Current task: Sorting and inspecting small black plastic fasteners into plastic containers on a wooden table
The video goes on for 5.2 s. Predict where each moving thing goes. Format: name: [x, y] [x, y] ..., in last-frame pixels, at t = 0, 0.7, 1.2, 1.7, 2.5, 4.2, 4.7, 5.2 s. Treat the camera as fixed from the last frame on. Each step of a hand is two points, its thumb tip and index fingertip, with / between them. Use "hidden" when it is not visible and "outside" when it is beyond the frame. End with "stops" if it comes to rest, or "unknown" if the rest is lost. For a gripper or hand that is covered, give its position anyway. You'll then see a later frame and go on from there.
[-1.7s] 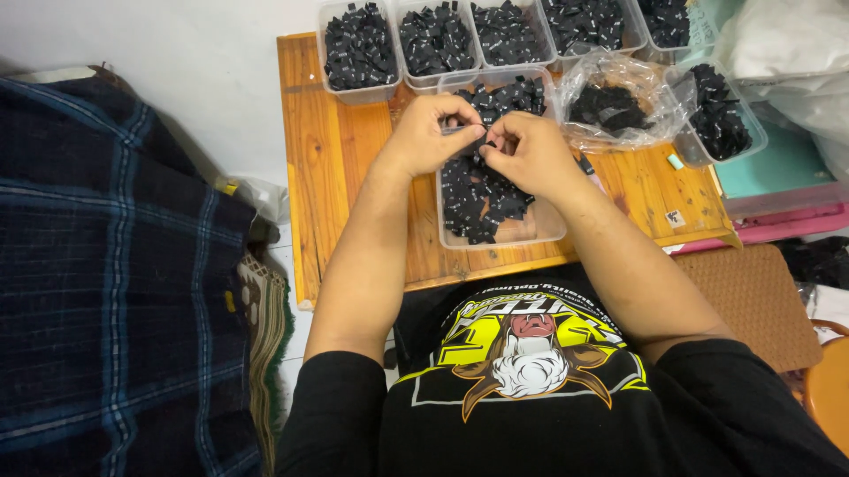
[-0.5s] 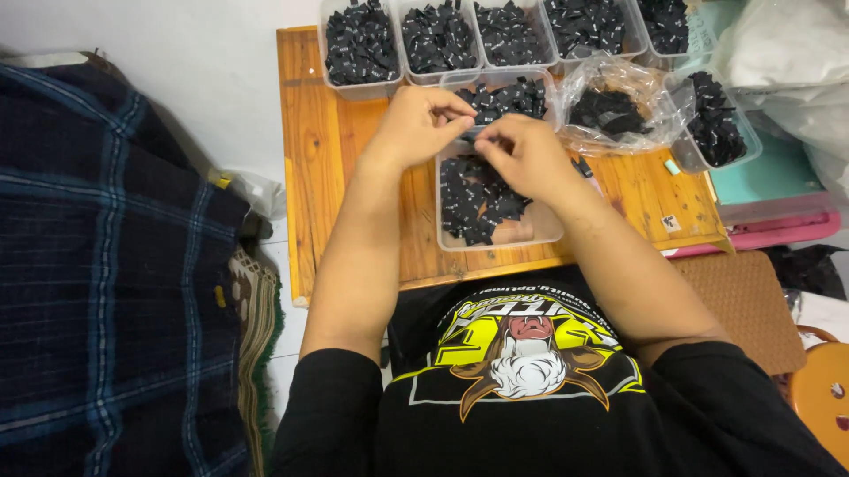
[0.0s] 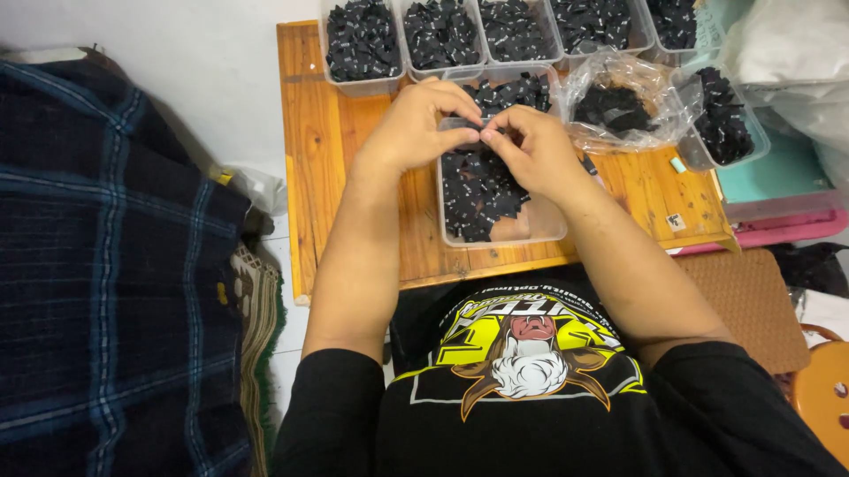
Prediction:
small black label with white print: [483, 129] [487, 120] [489, 117] [487, 112] [495, 117] [510, 98] [499, 101] [497, 106]
left hand: [479, 136]/[482, 124] [480, 122]/[479, 118] [487, 127]/[487, 122] [478, 112]/[476, 107] [492, 129]/[494, 111] [507, 97]/[510, 94] [498, 111]/[496, 88] [498, 113]/[494, 92]
right hand: [485, 134]/[488, 136] [497, 123]/[498, 124] [499, 118]/[501, 118] [502, 117]/[506, 121] [498, 124]/[502, 105] unknown

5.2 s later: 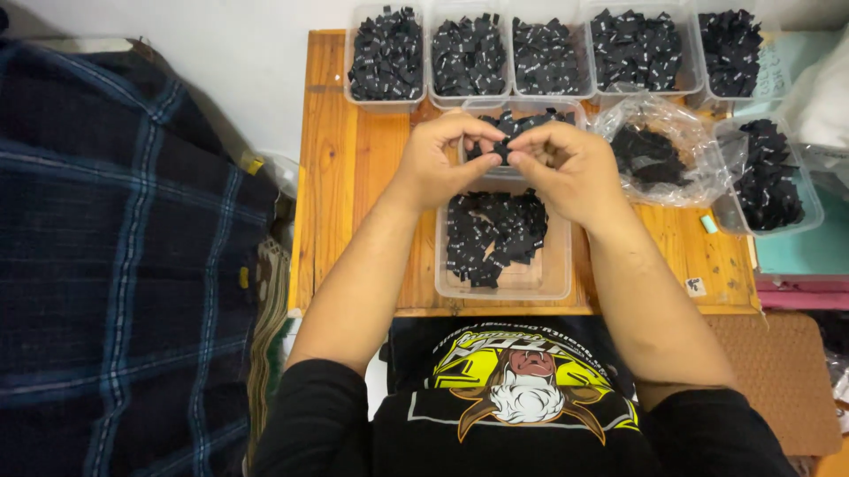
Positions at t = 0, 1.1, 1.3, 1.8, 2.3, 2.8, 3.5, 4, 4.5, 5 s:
left hand: [502, 159]/[501, 137] [506, 157]/[502, 134] [505, 155]/[503, 139] [502, 147]/[501, 136] [502, 149]/[496, 138] [501, 146]/[498, 143] [494, 141]/[495, 136] stops
right hand: [515, 159]/[513, 142] [513, 163]/[514, 130] [515, 160]/[515, 136] [501, 153]/[504, 138] [513, 144]/[513, 138] [511, 143]/[516, 124] [510, 145]/[513, 129] [514, 148]/[518, 131] [510, 146]/[514, 129] [514, 143]/[517, 123]

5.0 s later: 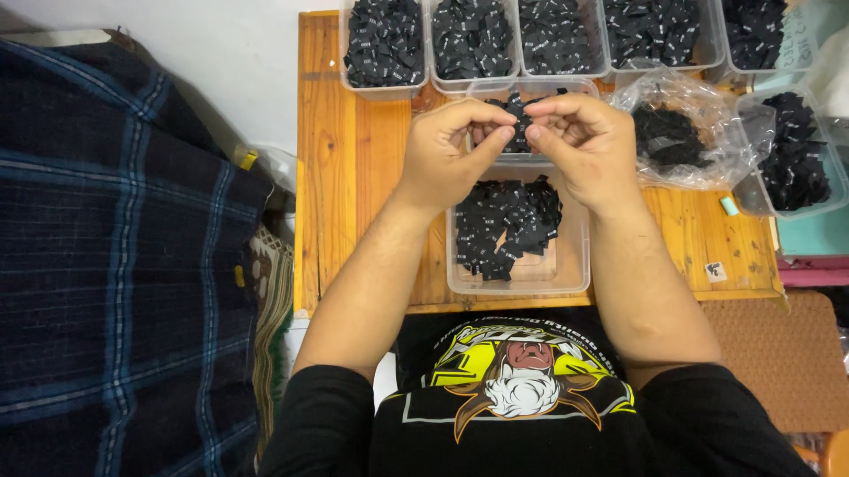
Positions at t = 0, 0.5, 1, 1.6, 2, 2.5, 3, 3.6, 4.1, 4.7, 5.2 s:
small black label with white print: [521, 125] [522, 119] [524, 125] [521, 125] [520, 124] [521, 123] [520, 124] [518, 119] [527, 116] [597, 78] [646, 87]
left hand: [512, 128]/[515, 120] [510, 127]/[514, 112] [518, 138]/[520, 119] [513, 133]/[516, 121] [513, 135]/[514, 112] [514, 133]/[514, 121] [512, 131]/[515, 120] [509, 126]/[510, 114] [519, 133]/[520, 112] [491, 139]/[492, 111] [461, 164]/[461, 137]
right hand: [529, 128]/[532, 107] [528, 127]/[533, 107] [527, 127]/[532, 106] [522, 134]/[528, 105] [519, 138]/[526, 105] [524, 133]/[528, 106] [525, 127]/[527, 118] [524, 128]/[529, 121] [528, 120]/[531, 120] [602, 85]/[609, 87] [655, 90]/[661, 89]

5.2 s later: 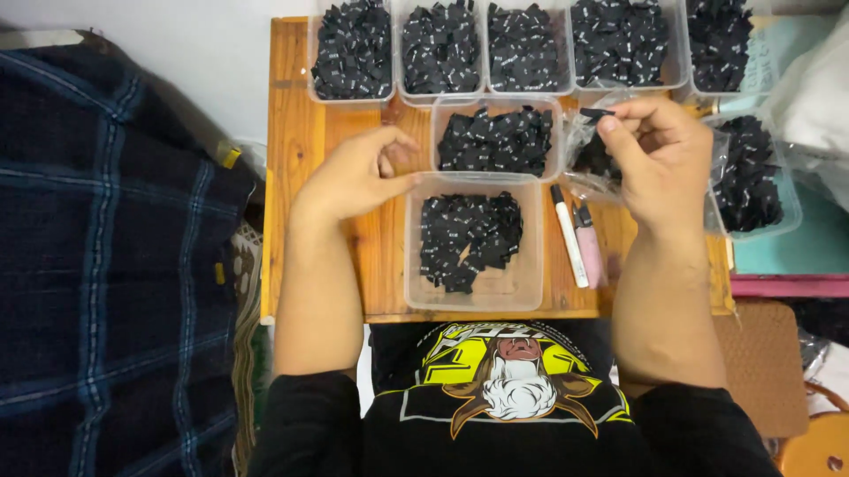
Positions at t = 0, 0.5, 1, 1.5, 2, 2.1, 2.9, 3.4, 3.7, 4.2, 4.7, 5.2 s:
small black label with white print: [596, 114] [567, 132] [630, 198] [548, 199] hidden hidden hidden hidden hidden hidden hidden hidden
clear square plastic tub partly filled with black labels: [475, 242] [475, 242] [475, 242] [475, 242] [475, 242] [475, 242] [475, 242] [475, 242] [475, 242] [475, 242] [513, 220] [508, 222]
left hand: [419, 182]/[420, 154] [436, 178]/[430, 144] [386, 411]/[377, 368] [395, 361]/[372, 338] [389, 353]/[365, 341] [386, 363]/[365, 352] [372, 350]/[373, 359] [392, 342]/[389, 347] [409, 289]/[402, 288] [443, 266]/[439, 231] [437, 248]/[427, 213] [496, 324]/[457, 218]
right hand: [604, 117]/[609, 117] [575, 139]/[583, 131] [644, 198]/[642, 194] [557, 197]/[559, 192] [546, 216]/[542, 213] [542, 223]/[540, 221] [531, 185]/[527, 180] [540, 175]/[534, 173] [537, 188]/[534, 187] [522, 198]/[520, 195] [523, 206]/[523, 201] [527, 221]/[530, 219]

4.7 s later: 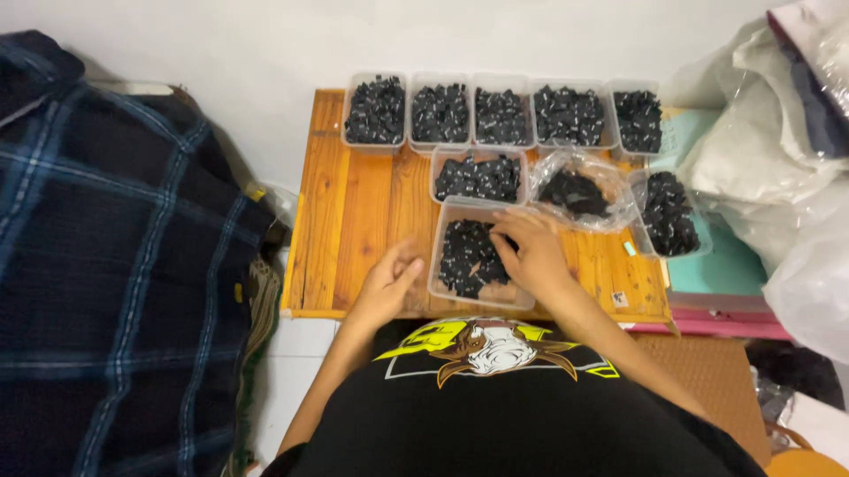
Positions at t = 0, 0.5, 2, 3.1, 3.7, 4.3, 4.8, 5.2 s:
clear square plastic tub partly filled with black labels: [487, 253] [473, 299] [480, 295] [477, 281] [479, 275] [479, 271] stops
left hand: [424, 268]/[417, 242] [466, 321]/[438, 235] [462, 294]/[455, 247] stops

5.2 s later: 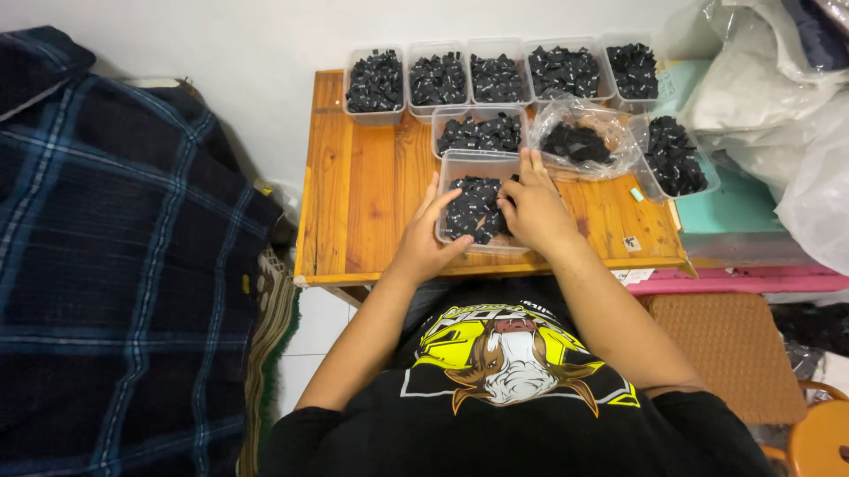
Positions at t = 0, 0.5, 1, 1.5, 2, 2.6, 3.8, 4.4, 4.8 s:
left hand: [471, 240]/[460, 192] [478, 253]/[463, 195] [447, 211]/[434, 180] [495, 169]/[495, 152] [491, 149]/[496, 140] [480, 138]/[483, 128] [470, 131]/[473, 127] [469, 133]/[474, 125] [478, 140]/[484, 133]
right hand: [499, 202]/[503, 197] [501, 200]/[503, 194] [503, 177]/[504, 180] [500, 163]/[499, 162] [509, 159]/[507, 145] [503, 160]/[503, 143] [501, 157]/[500, 150] [502, 157]/[500, 154] [502, 156]/[501, 144]

